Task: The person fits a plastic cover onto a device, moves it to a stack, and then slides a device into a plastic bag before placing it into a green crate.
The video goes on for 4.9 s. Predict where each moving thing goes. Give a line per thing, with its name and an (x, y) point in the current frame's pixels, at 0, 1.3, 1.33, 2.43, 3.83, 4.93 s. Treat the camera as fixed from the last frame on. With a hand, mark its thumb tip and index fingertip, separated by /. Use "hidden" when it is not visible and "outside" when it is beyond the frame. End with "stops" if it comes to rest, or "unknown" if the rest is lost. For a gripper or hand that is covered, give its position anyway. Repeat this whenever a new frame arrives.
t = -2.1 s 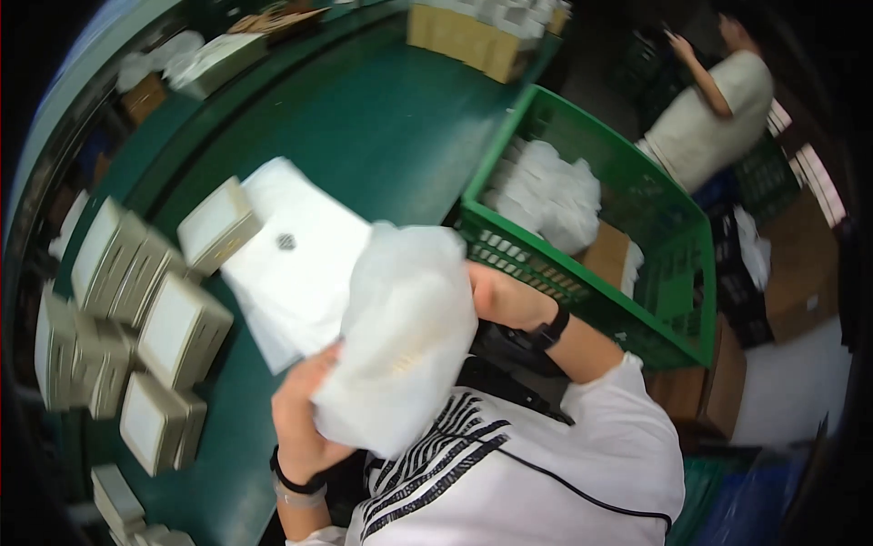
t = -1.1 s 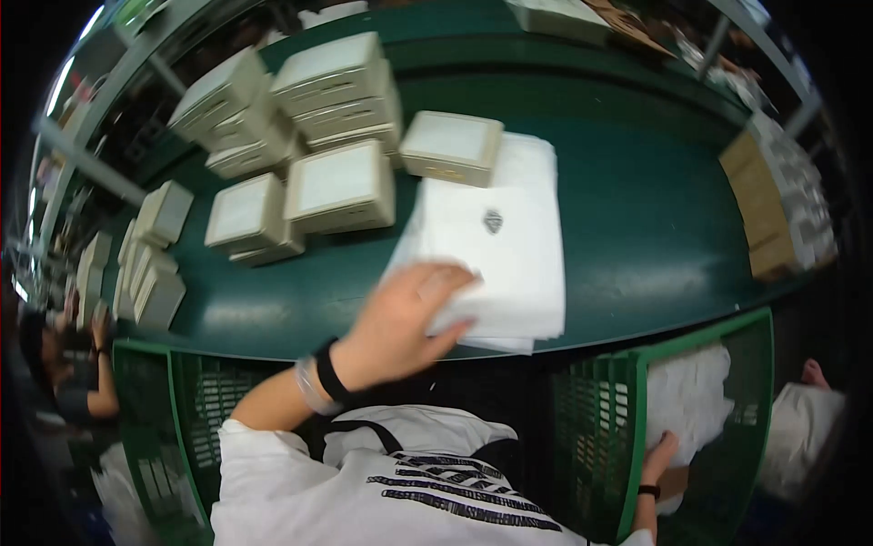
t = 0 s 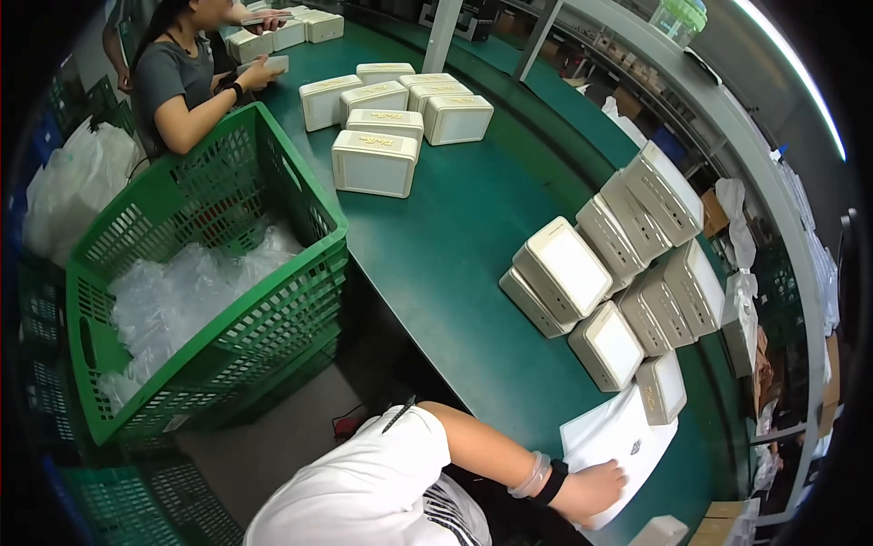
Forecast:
beige box-shaped device: (659, 532) (603, 537) (602, 535) (594, 511) (611, 489) (634, 427)
translucent white plastic bag: (621, 450) (610, 445) (610, 446) (626, 449) (637, 469) (653, 424)
left hand: (588, 517)/(609, 493) (589, 453)/(584, 447) (590, 451)/(586, 446) (631, 451)/(628, 448) (613, 498)/(614, 496) (611, 465)/(628, 407)
right hand: outside outside outside (588, 535)/(621, 525) (616, 509)/(618, 499) (634, 515)/(638, 495)

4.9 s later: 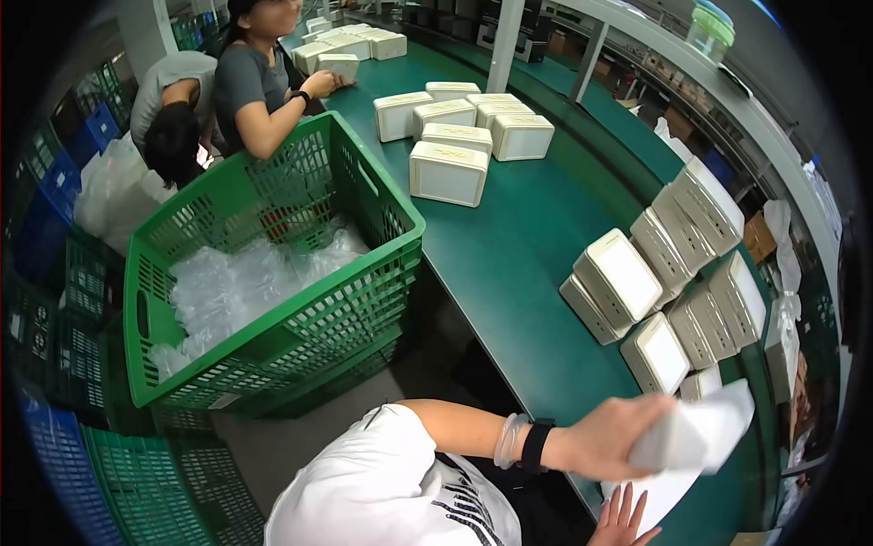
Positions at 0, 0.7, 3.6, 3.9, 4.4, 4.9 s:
beige box-shaped device: (707, 202) (707, 202) (707, 202) (707, 202) (737, 246) outside

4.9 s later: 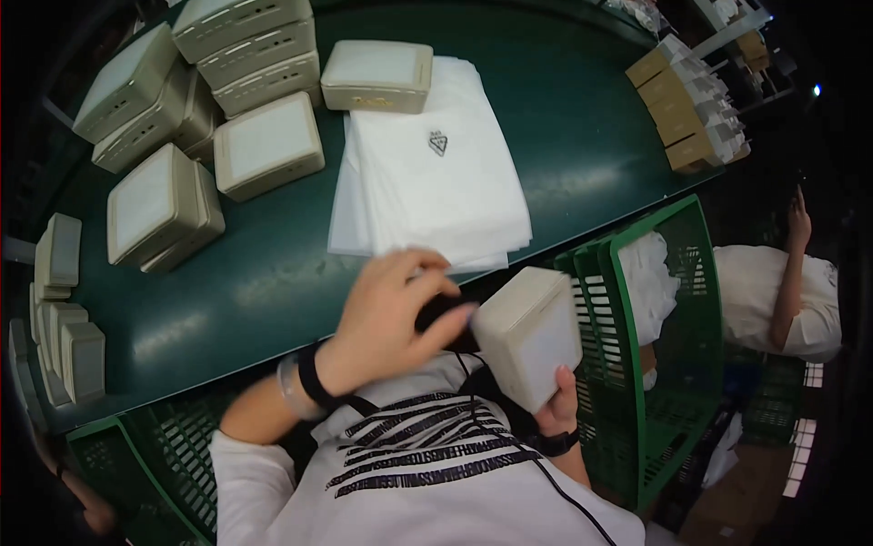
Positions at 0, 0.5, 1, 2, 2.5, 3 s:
beige box-shaped device: (528, 337) (548, 317) (546, 295) (509, 229) (483, 229) (434, 135)
translucent white plastic bag: (439, 161) (445, 167) (442, 169) (448, 161) (472, 161) (458, 188)
left hand: (451, 315)/(447, 289) (453, 256)/(448, 256) (454, 250)/(436, 243) (446, 202)/(450, 194) (466, 214)/(468, 207) (501, 375)/(519, 361)
right hand: (558, 368)/(535, 337) (579, 347)/(558, 318) (579, 327)/(553, 300) (548, 233)/(529, 221) (504, 229)/(500, 208) (467, 232)/(479, 199)

